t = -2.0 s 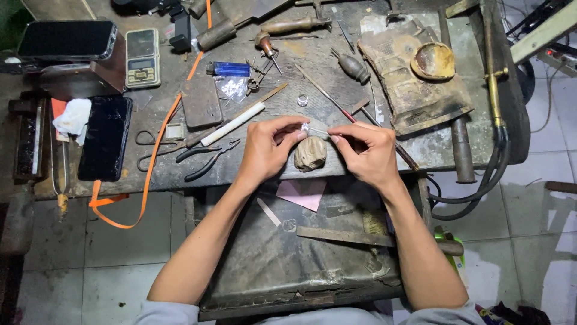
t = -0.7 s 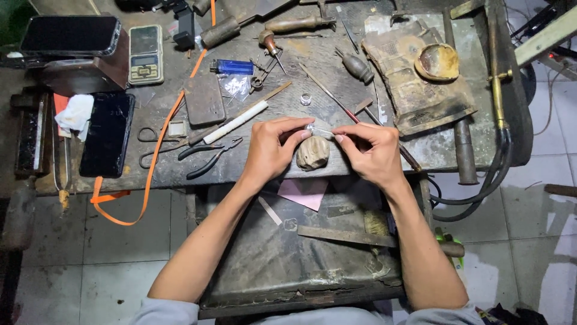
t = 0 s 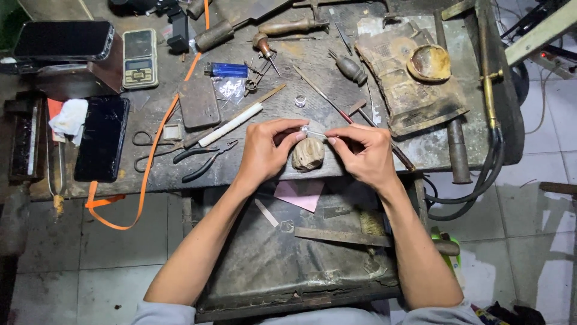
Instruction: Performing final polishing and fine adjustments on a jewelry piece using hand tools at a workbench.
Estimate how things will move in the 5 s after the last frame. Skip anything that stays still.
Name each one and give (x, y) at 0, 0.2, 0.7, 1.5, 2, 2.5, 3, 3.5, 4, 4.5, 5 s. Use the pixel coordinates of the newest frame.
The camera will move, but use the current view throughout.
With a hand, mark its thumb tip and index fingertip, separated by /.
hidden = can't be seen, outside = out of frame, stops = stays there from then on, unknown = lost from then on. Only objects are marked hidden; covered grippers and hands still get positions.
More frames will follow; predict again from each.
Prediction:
left hand: (303, 133)/(309, 123) (303, 134)/(308, 123) (302, 133)/(306, 122) (303, 133)/(306, 122) (303, 133)/(306, 121) (303, 133)/(306, 121) (304, 133)/(307, 121) (304, 132)/(295, 127) (303, 134)/(301, 127) (306, 134)/(306, 117) (306, 132)/(305, 115)

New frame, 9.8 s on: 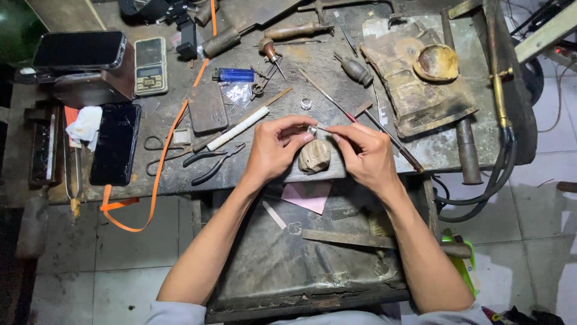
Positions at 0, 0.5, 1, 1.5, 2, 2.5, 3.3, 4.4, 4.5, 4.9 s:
left hand: (312, 135)/(315, 119) (311, 136)/(315, 118) (310, 136)/(314, 117) (311, 137)/(309, 107) (311, 137)/(311, 111) (314, 137)/(315, 111) (313, 137)/(314, 119) stops

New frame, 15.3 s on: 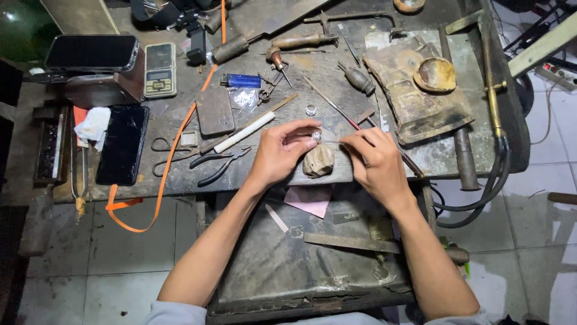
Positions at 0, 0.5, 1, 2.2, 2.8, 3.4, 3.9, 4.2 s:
right hand: (349, 144)/(343, 143) (343, 142)/(334, 138) stops

